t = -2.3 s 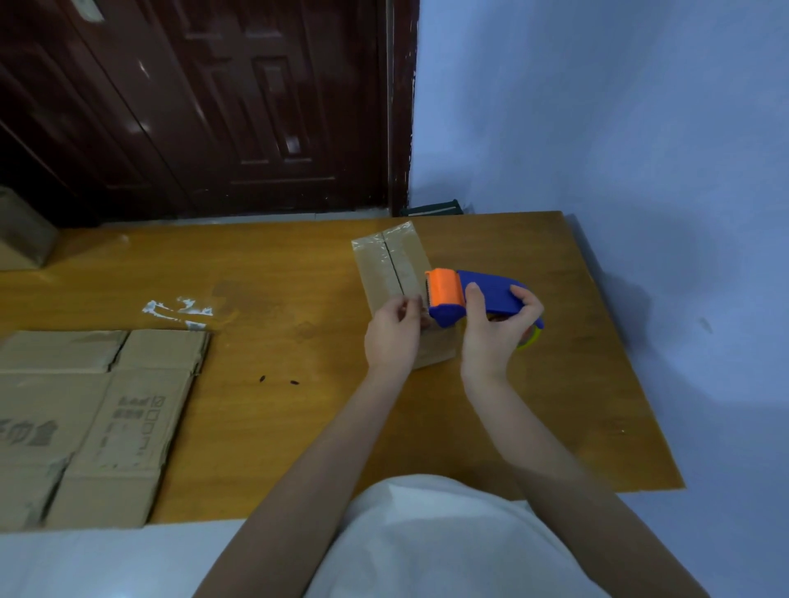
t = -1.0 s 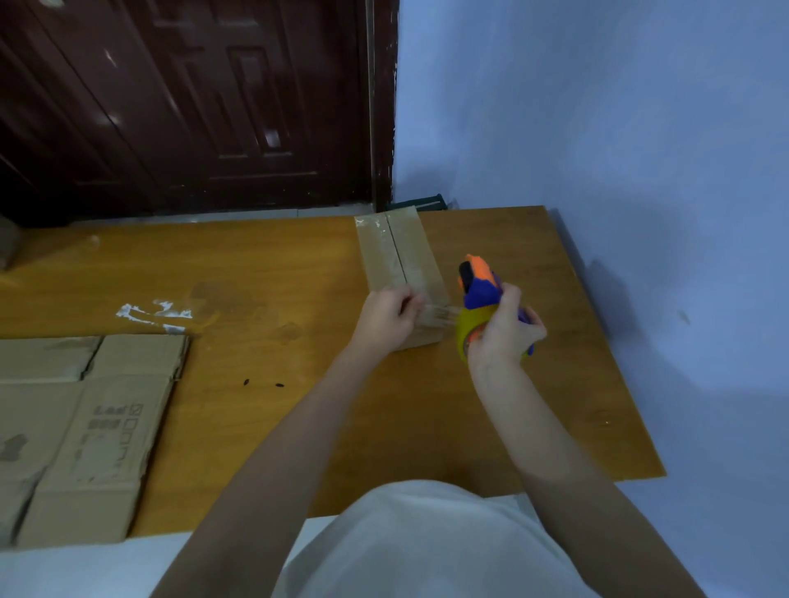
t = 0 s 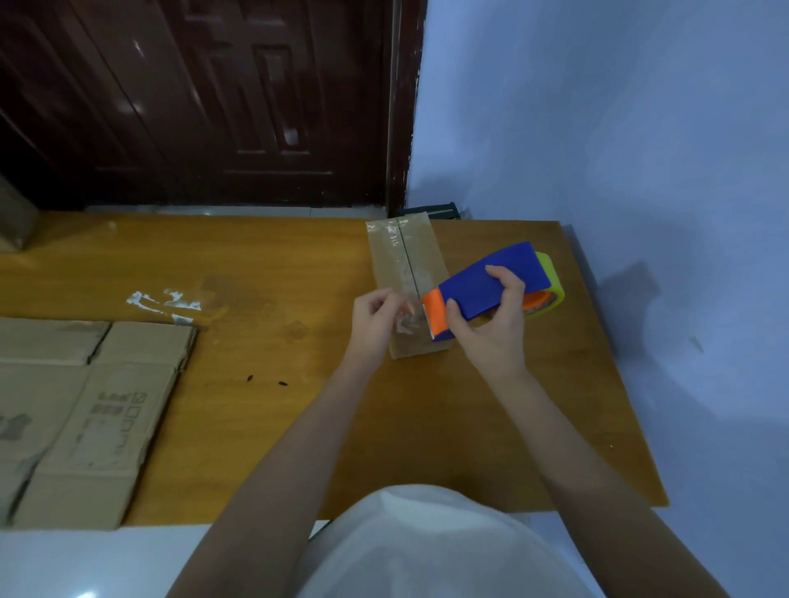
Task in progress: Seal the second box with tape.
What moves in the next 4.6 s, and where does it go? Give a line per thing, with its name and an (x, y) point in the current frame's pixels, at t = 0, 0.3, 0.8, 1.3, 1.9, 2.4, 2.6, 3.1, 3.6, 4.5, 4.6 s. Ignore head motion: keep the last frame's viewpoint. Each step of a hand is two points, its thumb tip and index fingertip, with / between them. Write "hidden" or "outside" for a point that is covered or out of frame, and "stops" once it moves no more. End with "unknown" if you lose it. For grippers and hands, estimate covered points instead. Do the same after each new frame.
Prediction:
blue and orange tape dispenser: (491, 289) (479, 281) (488, 282) (485, 280) (485, 278) (460, 258) (452, 260) (497, 277) (494, 277) (511, 268) (511, 268)
left hand: (401, 296)/(408, 317) (393, 297)/(401, 321) (393, 300)/(406, 323) (393, 300)/(397, 325) (412, 313)/(400, 318) (427, 313)/(421, 313) (424, 310)/(423, 315) (437, 314)/(429, 324) (432, 305)/(425, 308) (427, 295)/(423, 308) (426, 292)/(423, 302)
right hand: (449, 301)/(486, 266) (435, 300)/(461, 263) (446, 296)/(474, 261) (445, 280)/(476, 246) (459, 255)/(492, 238) (429, 230)/(467, 212) (425, 232)/(463, 216) (475, 256)/(510, 238) (474, 253)/(506, 238) (514, 248)/(544, 245) (518, 248)/(549, 244)

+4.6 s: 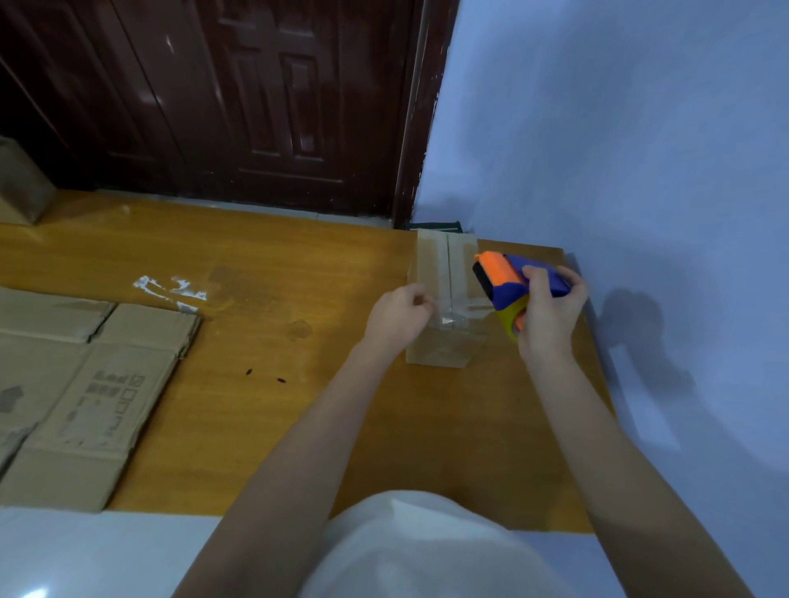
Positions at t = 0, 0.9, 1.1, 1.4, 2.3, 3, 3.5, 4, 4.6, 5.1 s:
small brown cardboard box: (445, 291) (445, 291) (445, 291) (445, 291) (445, 291) (443, 278) (459, 282) (461, 288) (489, 290) (504, 288)
blue and orange tape dispenser: (519, 286) (536, 289) (511, 299) (499, 303) (495, 295) (494, 297) (500, 303) (518, 303) (554, 305) (546, 300)
left hand: (434, 302)/(429, 312) (431, 298)/(423, 312) (421, 302)/(413, 312) (419, 312)/(417, 320) (416, 313)/(412, 330) (419, 353)/(407, 317) (436, 360)/(429, 315) (415, 361)/(427, 327) (441, 345)/(440, 302) (455, 346)/(452, 310)
right hand: (527, 268)/(557, 267) (527, 276)/(566, 272) (484, 289)/(529, 271) (467, 297)/(511, 272) (450, 304)/(478, 280) (451, 305)/(475, 282) (461, 301)/(492, 282) (504, 289)/(541, 281) (521, 298)/(560, 277) (499, 309)/(520, 288)

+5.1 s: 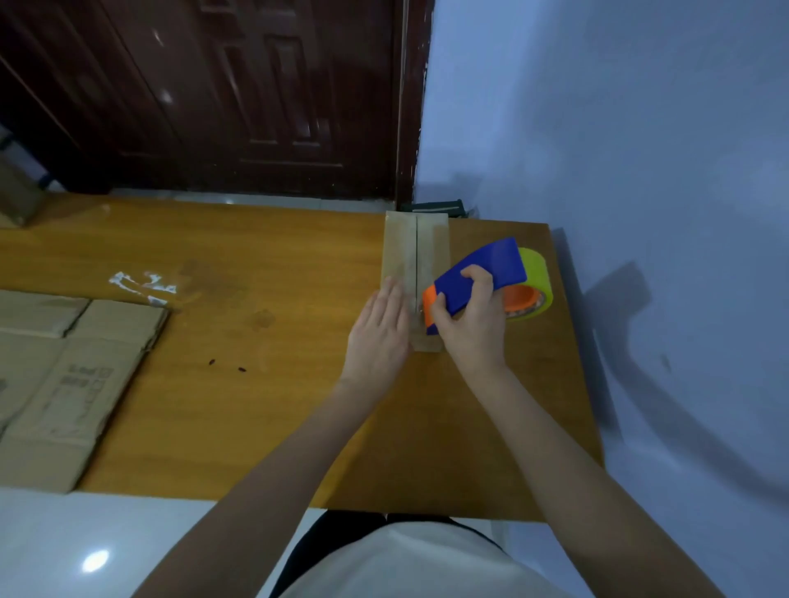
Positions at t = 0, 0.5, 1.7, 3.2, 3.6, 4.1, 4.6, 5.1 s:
blue and orange tape dispenser: (487, 284) (477, 291) (499, 293) (493, 332) (498, 341) (515, 372) (506, 390) (503, 401)
left hand: (401, 333)/(398, 297) (383, 339)/(398, 305) (396, 337)/(412, 304) (404, 329)/(406, 302) (403, 333)/(406, 309) (418, 342)/(416, 304) (413, 342)/(410, 301) (411, 347)/(407, 302)
right hand: (439, 295)/(460, 272) (433, 293)/(461, 274) (483, 281)/(526, 264) (458, 324)/(491, 297) (484, 316)/(513, 296) (521, 325)/(562, 341) (518, 348)/(528, 365) (515, 372)/(501, 382)

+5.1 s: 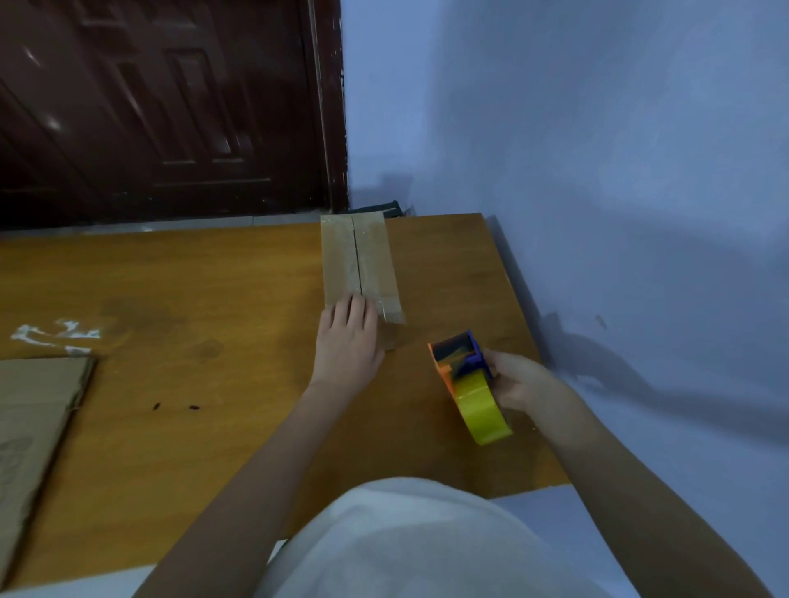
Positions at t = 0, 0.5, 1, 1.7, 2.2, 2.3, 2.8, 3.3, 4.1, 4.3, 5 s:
small brown cardboard box: (361, 276) (362, 275) (363, 274) (369, 273) (355, 283) (355, 288) (369, 303) (366, 303) stops
blue and orange tape dispenser: (470, 385) (470, 366) (463, 359) (475, 354) stops
left hand: (374, 349)/(363, 305) (372, 351)/(363, 308) (372, 348)/(365, 303) (375, 335)/(351, 289) (330, 346)/(316, 306) (342, 356)/(318, 312) (330, 360)/(326, 326) (343, 357)/(328, 331) (336, 339)/(329, 315) (352, 348)/(341, 321) (357, 357)/(340, 330)
right hand: (476, 355)/(465, 367) (464, 334)/(463, 344) (463, 341)/(467, 334) (398, 311)/(408, 290) (398, 321)/(392, 302) (396, 330)/(393, 309) (415, 354)/(411, 333) (401, 352)/(400, 331) (403, 336)/(397, 315) (393, 348)/(388, 322) (382, 353)/(398, 336)

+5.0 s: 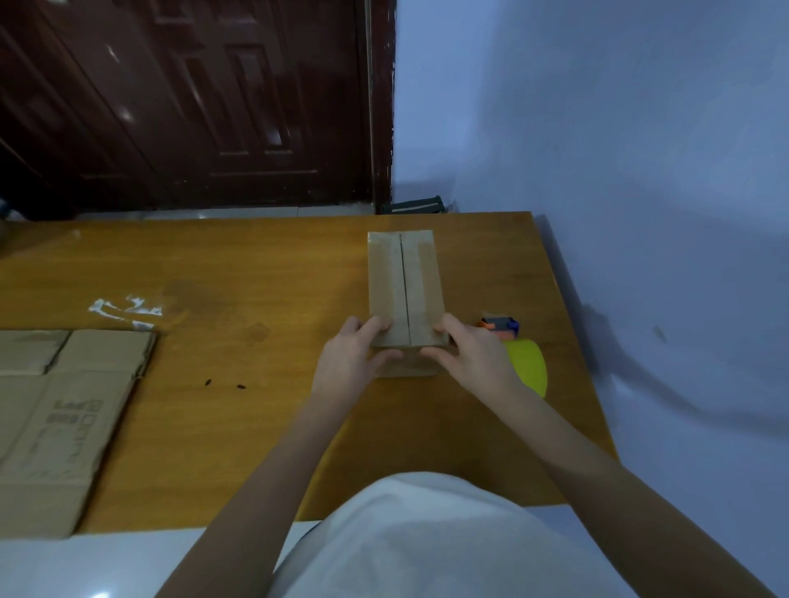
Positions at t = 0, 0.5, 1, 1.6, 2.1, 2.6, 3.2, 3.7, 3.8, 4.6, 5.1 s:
small brown cardboard box: (406, 300) (407, 301) (404, 300) (391, 302) (388, 300) (378, 253) (188, 260) (15, 328) outside outside outside
left hand: (398, 351)/(382, 323) (375, 345)/(384, 317) (386, 311)/(370, 278) (409, 265)/(372, 255) unknown
right hand: (423, 349)/(439, 333) (458, 348)/(439, 328) (464, 313)/(460, 312) (420, 333)/(404, 347) (406, 320)/(397, 341) (393, 265)/(433, 285) (219, 277)/(263, 215) (55, 344)/(108, 263) (20, 358)/(83, 274) outside/(0, 245) outside/(61, 214)

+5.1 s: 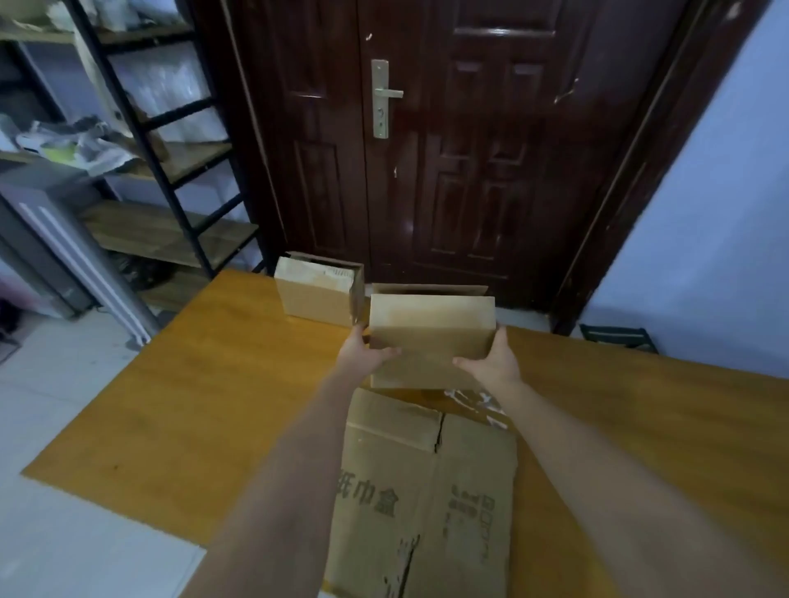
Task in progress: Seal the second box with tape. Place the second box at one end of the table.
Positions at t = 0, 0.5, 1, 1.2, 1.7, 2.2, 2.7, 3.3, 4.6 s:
small brown cardboard box: (430, 338) (451, 323) (452, 310) (452, 315) stops
flattened printed cardboard box: (407, 503) (407, 503) (407, 503) (407, 503) (407, 503) (407, 503) (406, 486) (404, 490) outside
left hand: (402, 346)/(369, 323) (419, 325)/(399, 306) (426, 319)/(408, 299) (422, 327)/(406, 305) (366, 367)/(355, 365) (342, 422)/(331, 419) (331, 466)/(310, 447) (340, 468)/(304, 439) outside/(652, 527)
right hand: (452, 358)/(494, 321) (487, 346)/(511, 322) (485, 334)/(507, 314) (485, 344)/(504, 326) (479, 398)/(513, 404) (475, 475)/(514, 466) (445, 529)/(506, 537) (438, 527)/(514, 539) outside

